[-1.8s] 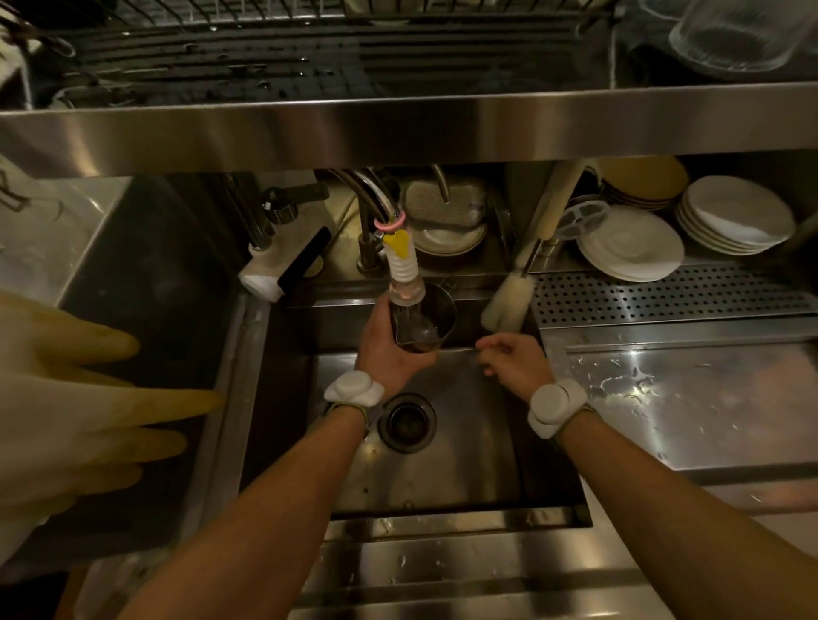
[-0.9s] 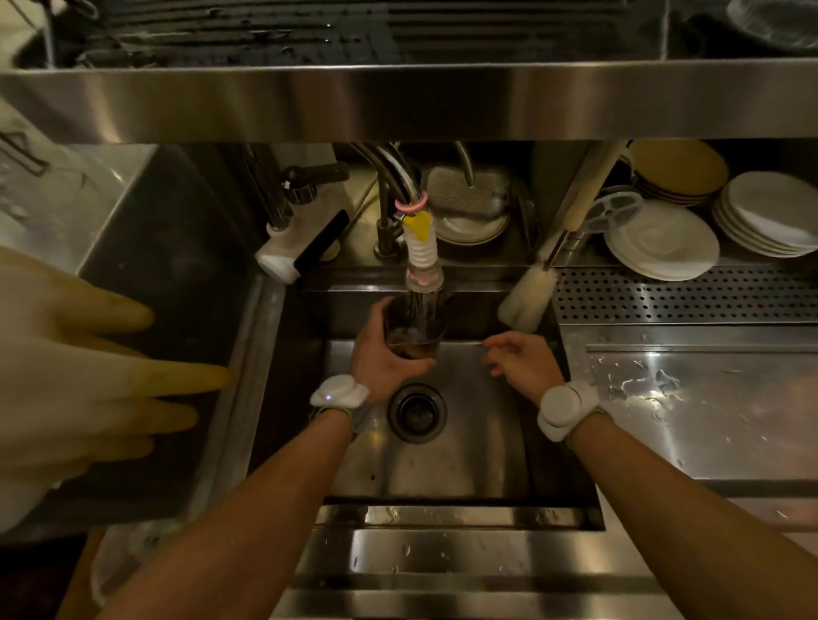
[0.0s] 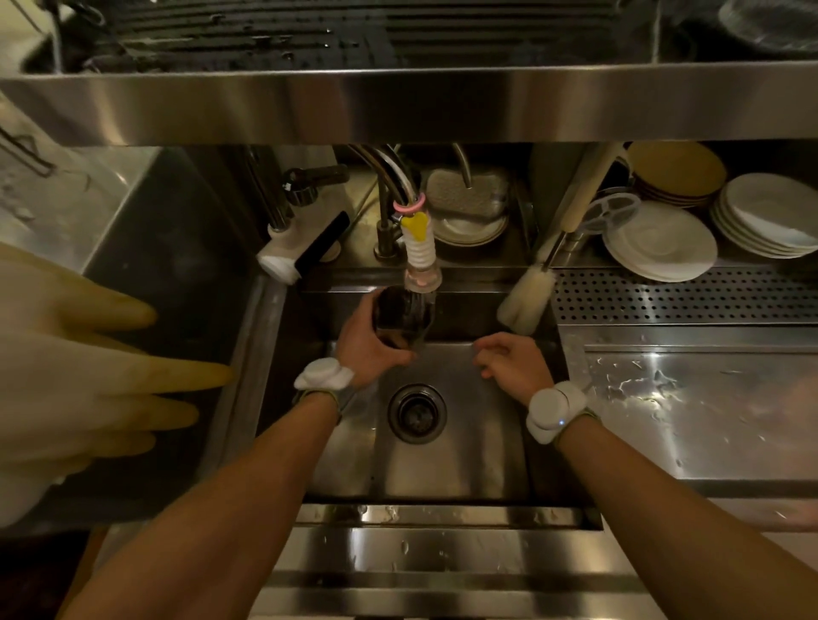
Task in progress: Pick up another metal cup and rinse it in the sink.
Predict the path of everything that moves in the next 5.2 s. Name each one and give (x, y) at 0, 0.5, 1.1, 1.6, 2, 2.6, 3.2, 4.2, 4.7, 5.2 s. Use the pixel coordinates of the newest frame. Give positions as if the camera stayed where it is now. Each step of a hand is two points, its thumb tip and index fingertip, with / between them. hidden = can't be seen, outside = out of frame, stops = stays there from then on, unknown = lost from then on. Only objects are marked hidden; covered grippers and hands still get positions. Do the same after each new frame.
stainless steel cup with handle: (403, 318) (428, 308) (390, 325) (377, 318) (386, 339) (411, 334) (416, 329) (416, 335) (419, 330) (411, 332)
left hand: (417, 357)/(390, 290) (437, 347)/(413, 280) (382, 371)/(381, 288) (353, 322)/(375, 270) (417, 359)/(378, 298) (391, 299)/(412, 321) (404, 296)/(422, 319) (397, 285)/(407, 307) (396, 293)/(417, 314) (382, 290)/(411, 312)
right hand: (479, 356)/(472, 347) (479, 363)/(473, 352) (466, 340)/(461, 328) (467, 329)/(461, 318) (448, 347)/(447, 333) (392, 346)/(431, 323) (394, 368)/(425, 303) (397, 325)/(428, 325) (429, 299)/(426, 326) (397, 340)/(429, 302)

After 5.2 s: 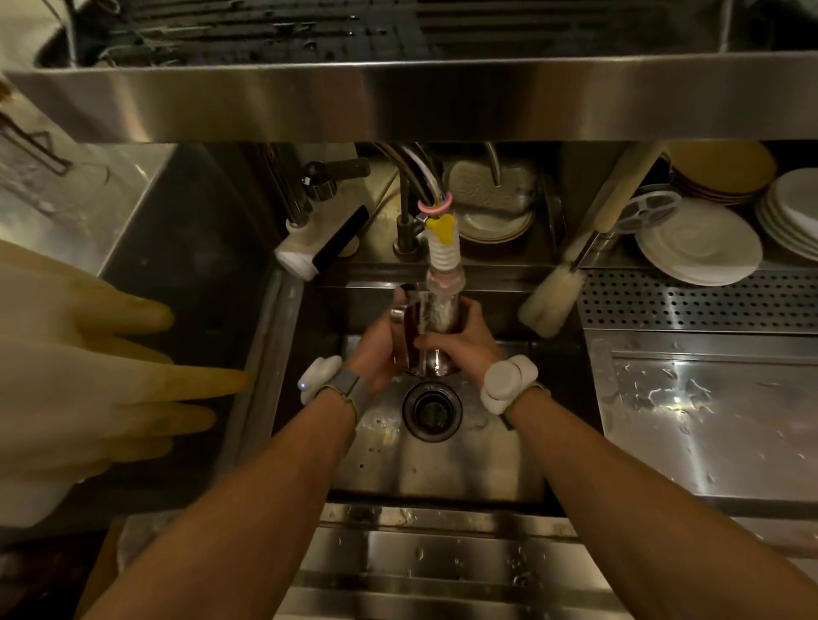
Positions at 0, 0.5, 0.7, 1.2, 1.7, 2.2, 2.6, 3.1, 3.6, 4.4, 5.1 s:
stainless steel cup with handle: (431, 332) (439, 325) (441, 359) (441, 365) (450, 345) (465, 326) (423, 330) (419, 342) (442, 328) (439, 317) (453, 332)
left hand: (402, 289)/(430, 311) (380, 294)/(407, 308) (394, 297)/(425, 324) (429, 326)/(443, 358) (438, 299)/(449, 332) (447, 297)/(460, 304) (399, 287)/(424, 306) (398, 300)/(425, 321) (413, 285)/(439, 302) (399, 254)/(436, 290) (416, 274)/(451, 310)
right hand: (416, 342)/(450, 301) (418, 353)/(448, 294) (421, 364)/(446, 321) (452, 321)/(444, 349) (468, 303)/(457, 323) (482, 309)/(476, 321) (447, 301)/(442, 315) (436, 303)/(428, 313) (467, 286)/(449, 308) (472, 281)/(450, 300) (482, 303)/(464, 321)

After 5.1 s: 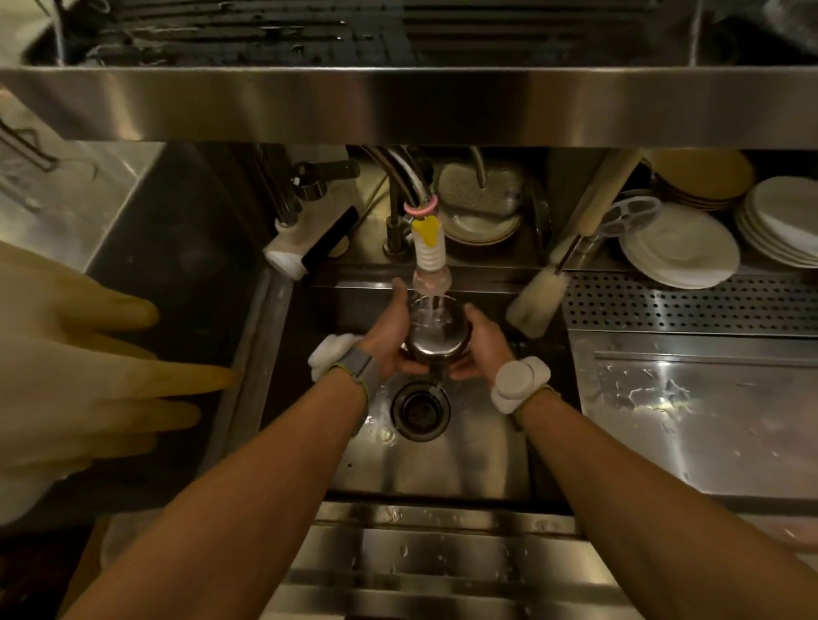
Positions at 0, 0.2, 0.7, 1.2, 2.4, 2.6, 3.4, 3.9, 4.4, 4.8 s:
stainless steel cup with handle: (437, 331) (422, 312) (413, 322) (421, 333) (427, 328) (431, 326) (427, 311) (422, 317) (424, 316) (430, 319)
left hand: (400, 274)/(435, 310) (382, 261)/(420, 291) (374, 265)/(408, 304) (393, 263)/(424, 293) (354, 291)/(375, 318) (368, 285)/(385, 310) (403, 318)/(409, 331) (393, 345)/(407, 347) (368, 256)/(345, 240) (369, 202)/(332, 149)
right hand: (465, 303)/(448, 321) (451, 280)/(428, 297) (440, 285)/(418, 312) (443, 283)/(431, 328) (406, 362)/(447, 298) (408, 362)/(448, 295) (403, 349)/(448, 281) (396, 349)/(443, 288) (396, 349)/(440, 286) (410, 359)/(447, 288)

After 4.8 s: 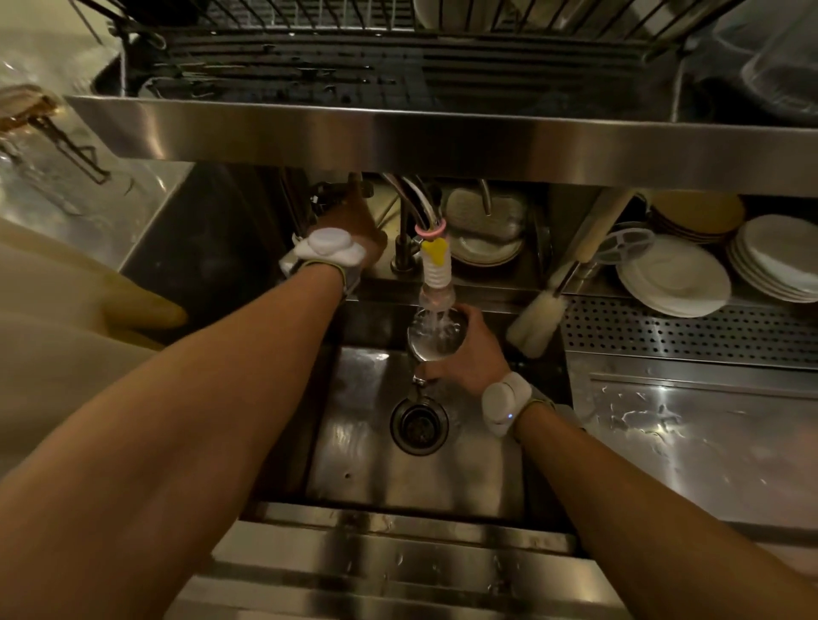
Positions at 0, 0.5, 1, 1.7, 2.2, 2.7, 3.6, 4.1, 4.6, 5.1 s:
stainless steel cup with handle: (436, 335) (438, 335) (436, 336) (431, 341) (430, 398) (430, 379) (440, 378) (436, 387) (436, 394) (439, 408)
left hand: (384, 222)/(353, 173) (376, 217)/(361, 194) (372, 233)/(350, 190) (409, 293)/(415, 306) (418, 338)/(439, 365) (417, 328)/(429, 348) (413, 329)/(429, 345) (416, 336)/(436, 357) (424, 343)/(443, 360) (421, 350)/(440, 389)
right hand: (415, 372)/(454, 306) (416, 374)/(455, 306) (416, 374)/(452, 304) (436, 320)/(436, 299) (443, 353)/(427, 362) (436, 343)/(427, 347) (460, 358)/(453, 350) (450, 355)/(433, 357) (448, 357)/(438, 354) (422, 398)/(449, 369)

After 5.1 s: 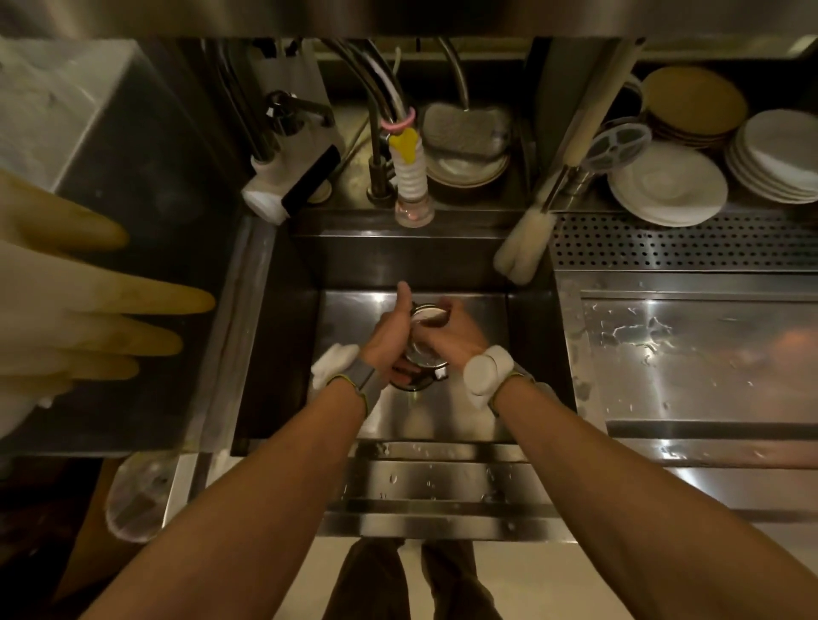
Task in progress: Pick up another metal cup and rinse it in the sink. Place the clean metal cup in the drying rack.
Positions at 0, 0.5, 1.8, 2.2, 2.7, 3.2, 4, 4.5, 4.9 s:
stainless steel cup with handle: (427, 337) (428, 317) hidden hidden hidden outside outside outside outside
left hand: (404, 277)/(428, 320) (390, 305)/(397, 331) (330, 136)/outside unknown
right hand: (409, 328)/(436, 300) (407, 357)/(435, 292) (255, 129)/outside unknown

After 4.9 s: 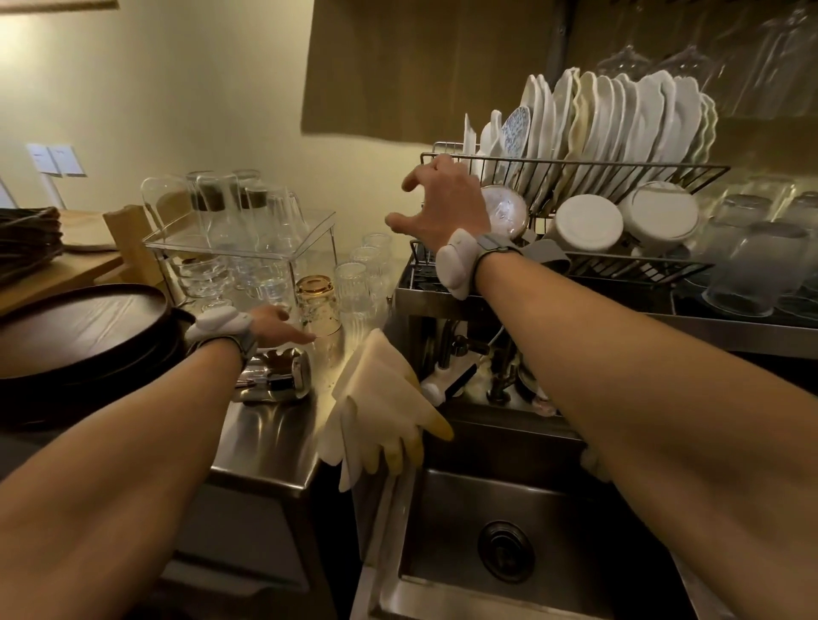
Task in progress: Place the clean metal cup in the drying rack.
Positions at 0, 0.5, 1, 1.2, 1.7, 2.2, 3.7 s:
stainless steel cup with handle: (272, 373) (271, 375) (297, 305) (327, 245) (401, 170) (431, 187) (452, 210)
left hand: (314, 337)/(287, 316) (282, 397)/(293, 354) (320, 323)/(303, 275) (347, 272)/(329, 229) (414, 211)/(407, 157) (424, 237)/(426, 175) (472, 211)/(426, 175)
right hand: (385, 215)/(405, 188) (300, 336)/(304, 315) (306, 296)/(322, 276) (322, 254)/(340, 222) (381, 175)/(412, 135) (407, 191)/(451, 168) (495, 207)/(495, 187)

